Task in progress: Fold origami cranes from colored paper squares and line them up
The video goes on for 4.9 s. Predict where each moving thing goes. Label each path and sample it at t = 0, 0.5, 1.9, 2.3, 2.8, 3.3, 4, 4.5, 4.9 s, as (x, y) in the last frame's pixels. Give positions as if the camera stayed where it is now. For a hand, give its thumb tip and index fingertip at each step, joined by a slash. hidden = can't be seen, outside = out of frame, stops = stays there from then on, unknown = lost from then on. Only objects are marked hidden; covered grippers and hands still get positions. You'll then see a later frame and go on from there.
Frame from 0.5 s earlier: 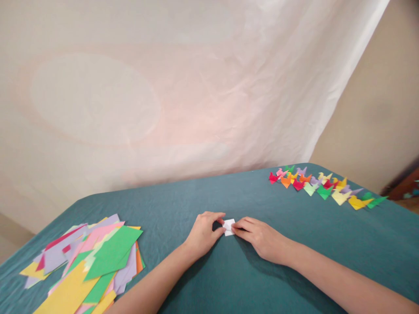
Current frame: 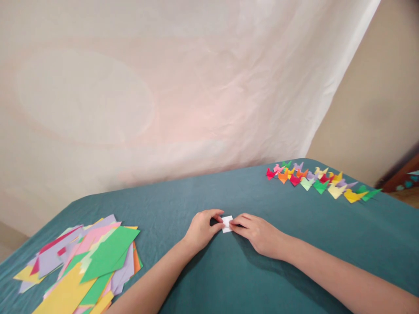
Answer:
left hand: (223, 225)/(226, 214) (223, 224)/(226, 223) (230, 245)/(228, 231) (229, 247)/(230, 228) (228, 247)/(230, 228) (227, 245)/(230, 227) (225, 242)/(229, 227) stops
right hand: (242, 233)/(229, 230) (242, 233)/(228, 229) (240, 234)/(229, 231) (240, 234)/(229, 231) (240, 234)/(229, 231) (240, 234)/(228, 230) (249, 228)/(230, 227) (244, 231)/(231, 230) (245, 234)/(231, 232)

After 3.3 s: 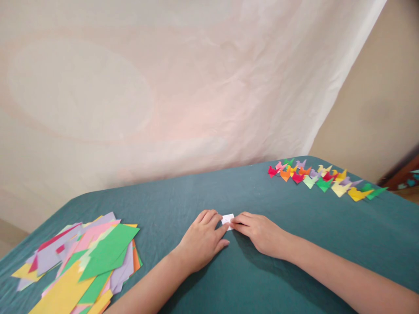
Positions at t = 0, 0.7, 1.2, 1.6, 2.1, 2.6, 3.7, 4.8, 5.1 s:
left hand: (229, 243)/(231, 226) (226, 241)/(230, 226) (227, 241)/(230, 225) (227, 240)/(230, 225) (226, 240)/(230, 226) (226, 241)/(231, 225) (224, 238)/(229, 226) (221, 233)/(222, 229) (228, 240)/(232, 221)
right hand: (241, 232)/(229, 228) (251, 226)/(232, 225) (246, 230)/(232, 228) (246, 233)/(232, 231) (256, 225)/(234, 225) (245, 231)/(231, 229) (243, 234)/(231, 228) stops

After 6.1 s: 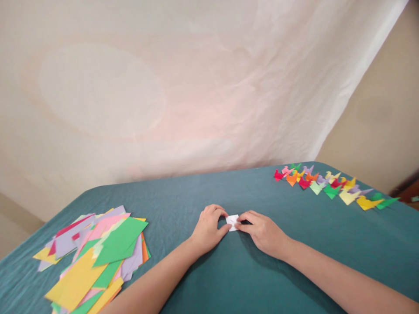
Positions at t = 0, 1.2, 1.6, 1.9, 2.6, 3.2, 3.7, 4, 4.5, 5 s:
left hand: (229, 226)/(228, 218) (234, 224)/(236, 222) (236, 220)/(235, 227) (235, 220)/(235, 226) (235, 220)/(234, 226) (236, 226)/(234, 231) (238, 228)/(238, 227) (233, 228)/(237, 229) (229, 229)/(231, 233) (234, 235)/(232, 235)
right hand: (243, 229)/(234, 229) (241, 224)/(246, 233) (241, 221)/(246, 235) (242, 221)/(246, 235) (240, 226)/(244, 234) (240, 226)/(244, 232) (244, 226)/(242, 230) (245, 227)/(242, 229) (241, 228)/(244, 235) (241, 234)/(241, 235)

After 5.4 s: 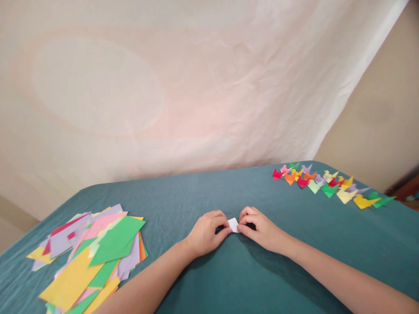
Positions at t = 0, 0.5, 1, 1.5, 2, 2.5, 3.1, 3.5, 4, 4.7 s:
left hand: (230, 230)/(230, 233) (231, 229)/(230, 233) (229, 228)/(230, 233) (228, 227)/(229, 231) (227, 226)/(232, 224) (248, 268)/(239, 233) (252, 271)/(237, 231) (250, 266)/(238, 231) (233, 234)/(233, 236) (232, 231)/(232, 235)

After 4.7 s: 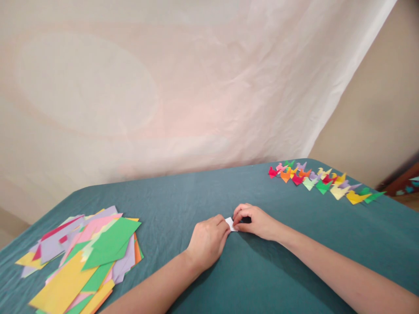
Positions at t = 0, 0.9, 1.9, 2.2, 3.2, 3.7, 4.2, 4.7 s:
left hand: (228, 230)/(228, 233) (227, 229)/(228, 233) (226, 227)/(227, 233) (226, 227)/(227, 232) (223, 233)/(228, 229) (249, 274)/(235, 237) (253, 277)/(236, 236) (253, 275)/(234, 235)

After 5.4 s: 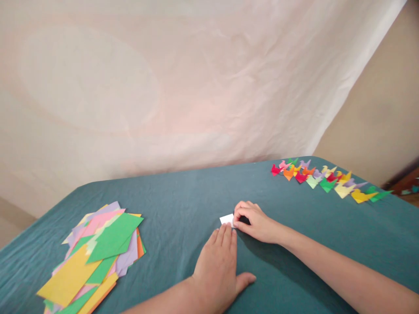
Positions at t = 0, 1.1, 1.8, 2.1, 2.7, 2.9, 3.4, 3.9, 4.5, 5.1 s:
left hand: (256, 276)/(237, 234) (246, 271)/(237, 234) (244, 269)/(238, 234) (244, 268)/(238, 234) (243, 269)/(238, 235) (243, 268)/(238, 235) (243, 269)/(238, 235) (215, 252)/(227, 245) (204, 240)/(219, 242) (219, 255)/(227, 243)
right hand: (235, 223)/(236, 225) (246, 231)/(232, 230) (245, 231)/(233, 231) (248, 233)/(234, 231) (249, 231)/(232, 230) (245, 232)/(231, 230) (240, 233)/(231, 230) (240, 232)/(232, 230) (240, 232)/(230, 229) (241, 232)/(228, 228)

